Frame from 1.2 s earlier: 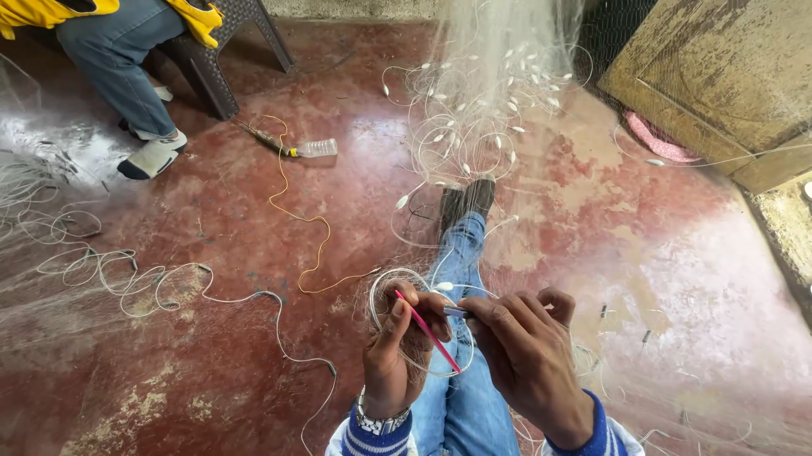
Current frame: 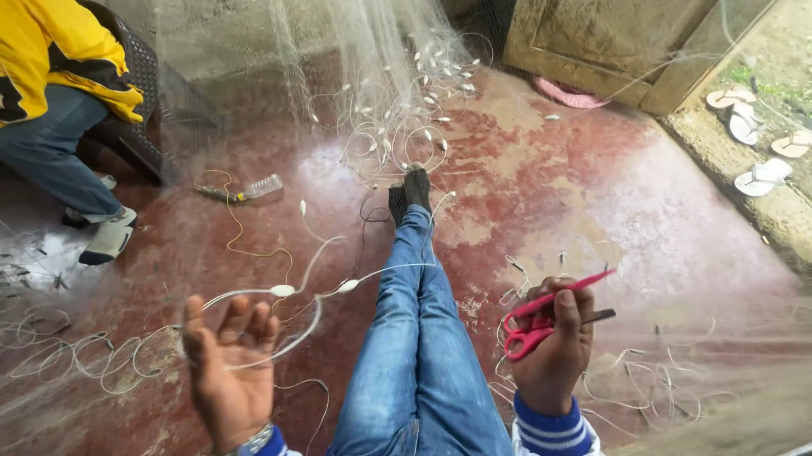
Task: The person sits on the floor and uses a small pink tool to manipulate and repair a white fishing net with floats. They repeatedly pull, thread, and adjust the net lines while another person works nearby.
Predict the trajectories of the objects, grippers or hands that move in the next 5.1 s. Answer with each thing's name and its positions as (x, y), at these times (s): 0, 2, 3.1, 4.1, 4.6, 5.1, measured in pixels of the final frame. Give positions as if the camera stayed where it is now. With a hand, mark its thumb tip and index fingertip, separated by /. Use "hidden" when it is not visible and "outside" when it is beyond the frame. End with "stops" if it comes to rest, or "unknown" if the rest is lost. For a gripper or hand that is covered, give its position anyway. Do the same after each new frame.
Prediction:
white fishing net with float line: (317, 291) outside (355, 444) (359, 438) (367, 426) (388, 394)
pink-handled scissors: (539, 333) (409, 445) (506, 434) (519, 435) (529, 421) (532, 424)
pink netting needle: (562, 291) (419, 387) (510, 386) (531, 391) (550, 393) (548, 386)
right hand: (557, 299)/(553, 296) (399, 382)/(388, 379) (494, 389)/(482, 387) (511, 381)/(503, 384) (538, 374)/(529, 367) (531, 373)/(520, 371)

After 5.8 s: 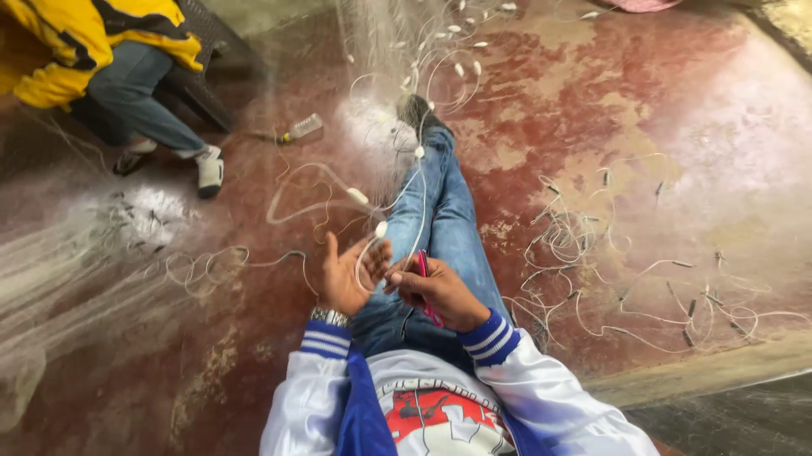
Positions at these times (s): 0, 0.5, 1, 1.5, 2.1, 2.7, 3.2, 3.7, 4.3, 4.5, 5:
white fishing net with float line: (381, 234) (354, 269) (339, 287) (346, 298) (350, 298) (356, 296) (351, 301) (352, 303) (353, 300) (352, 300) (343, 284)
pink-handled scissors: (430, 307) (442, 283) (455, 277) (489, 263) (521, 262) (527, 266) (520, 265) (519, 268) (520, 270) (521, 270) (512, 272)
pink netting needle: (424, 274) (461, 247) (475, 243) (513, 242) (544, 237) (548, 237) (539, 238) (539, 239) (542, 241) (544, 240) (528, 239)
left hand: (328, 237)/(371, 241) (267, 286)/(286, 277) (175, 324)/(191, 322) (155, 347)/(167, 359) (163, 346)/(174, 342) (152, 352)/(164, 343) (145, 352)/(154, 343) (149, 350)/(159, 340) (151, 347)/(161, 338) (152, 346)/(163, 338) (138, 336)/(150, 337)
right hand: (388, 276)/(389, 276) (436, 233)/(441, 225) (450, 233)/(458, 229) (492, 228)/(500, 225) (532, 220)/(525, 220) (534, 219)/(527, 222) (523, 218)/(518, 223) (522, 221)/(518, 226) (527, 221)/(520, 227) (528, 222)/(522, 227) (513, 234)/(504, 223)

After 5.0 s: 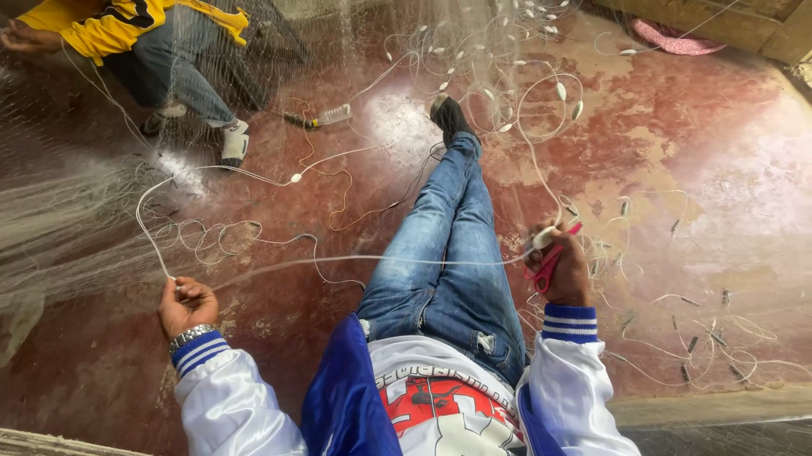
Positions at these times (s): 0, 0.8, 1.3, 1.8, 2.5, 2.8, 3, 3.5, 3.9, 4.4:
white fishing net with float line: (374, 258) (417, 251) (362, 223) (344, 286) (378, 244) (400, 292) (385, 287) (425, 288) stops
pink-handled scissors: (542, 271) (457, 304) (474, 299) (469, 303) (481, 288) (553, 268) (540, 272) (558, 281) (560, 285) (565, 294)
pink netting needle: (563, 242) (454, 272) (470, 269) (466, 267) (551, 248) (591, 240) (572, 252) (568, 280) (574, 284) (579, 289)
left hand: (168, 277)/(178, 280) (395, 274)/(412, 252) (296, 258)/(334, 250) (303, 342)/(344, 333) unknown
right hand: (550, 234)/(541, 223) (425, 265)/(418, 258) (470, 234)/(455, 241) (455, 246)/(450, 245) (504, 227)/(492, 216) (601, 218)/(596, 216) (579, 229)/(574, 237) (597, 257)/(591, 260) (604, 259)/(596, 262) (601, 256)/(600, 261)

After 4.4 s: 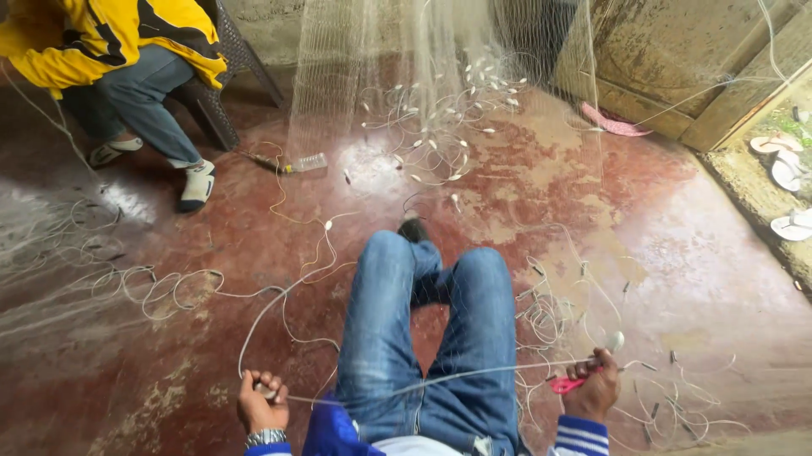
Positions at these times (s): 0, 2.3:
white fishing net with float line: (431, 377) (332, 230)
left hand: (247, 369)/(256, 375) (204, 390)/(221, 383)
right hand: (599, 347)/(599, 352) (381, 223)/(380, 203)

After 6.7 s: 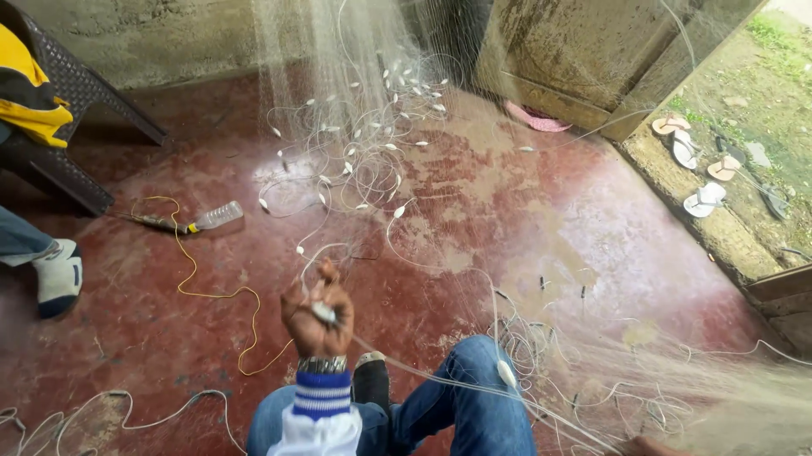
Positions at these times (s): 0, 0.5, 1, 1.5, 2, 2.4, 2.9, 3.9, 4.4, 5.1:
white fishing net with float line: (400, 279) (377, 308) (351, 311) (324, 308) (341, 297) (322, 309) (317, 316) (346, 310) (336, 304) (335, 310)
pink-handled scissors: hidden (630, 433) (618, 421) (543, 392) (537, 384) stops
left hand: (295, 285)/(319, 263) (291, 398)/(369, 339) (214, 330)/(226, 329) (222, 339)/(250, 320) (239, 330)/(252, 329) (207, 339)/(216, 334) (216, 339)/(226, 340) (309, 333)/(335, 309) (235, 340)/(243, 354) (260, 339)/(269, 352)

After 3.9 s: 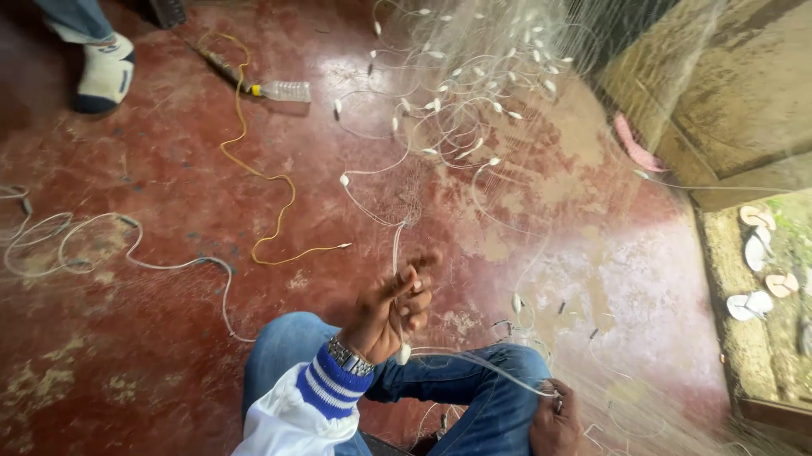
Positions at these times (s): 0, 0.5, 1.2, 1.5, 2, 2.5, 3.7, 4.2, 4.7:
white fishing net with float line: (419, 253) (416, 244) (410, 248) (407, 248) (408, 251) (405, 249) (389, 236) (419, 253) (474, 265)
pink-handled scissors: (558, 403) (556, 400) (556, 403) (554, 402) (554, 400) (552, 399) hidden (517, 418) (513, 442)
left hand: (411, 272)/(436, 256) (327, 241)/(332, 259) (349, 250)/(352, 267) (360, 253)/(359, 261) (369, 259)/(363, 256) (370, 258)/(364, 258) (376, 266)/(372, 271) (412, 283)/(421, 290) (432, 280)/(455, 280)
right hand: (546, 384)/(549, 384) (546, 383)/(552, 383) (544, 383)/(547, 385) (542, 381)/(546, 383) (541, 380)/(545, 382) (541, 380)/(544, 380) (426, 319)/(411, 311) (492, 394)/(486, 386) (486, 418)/(484, 396)

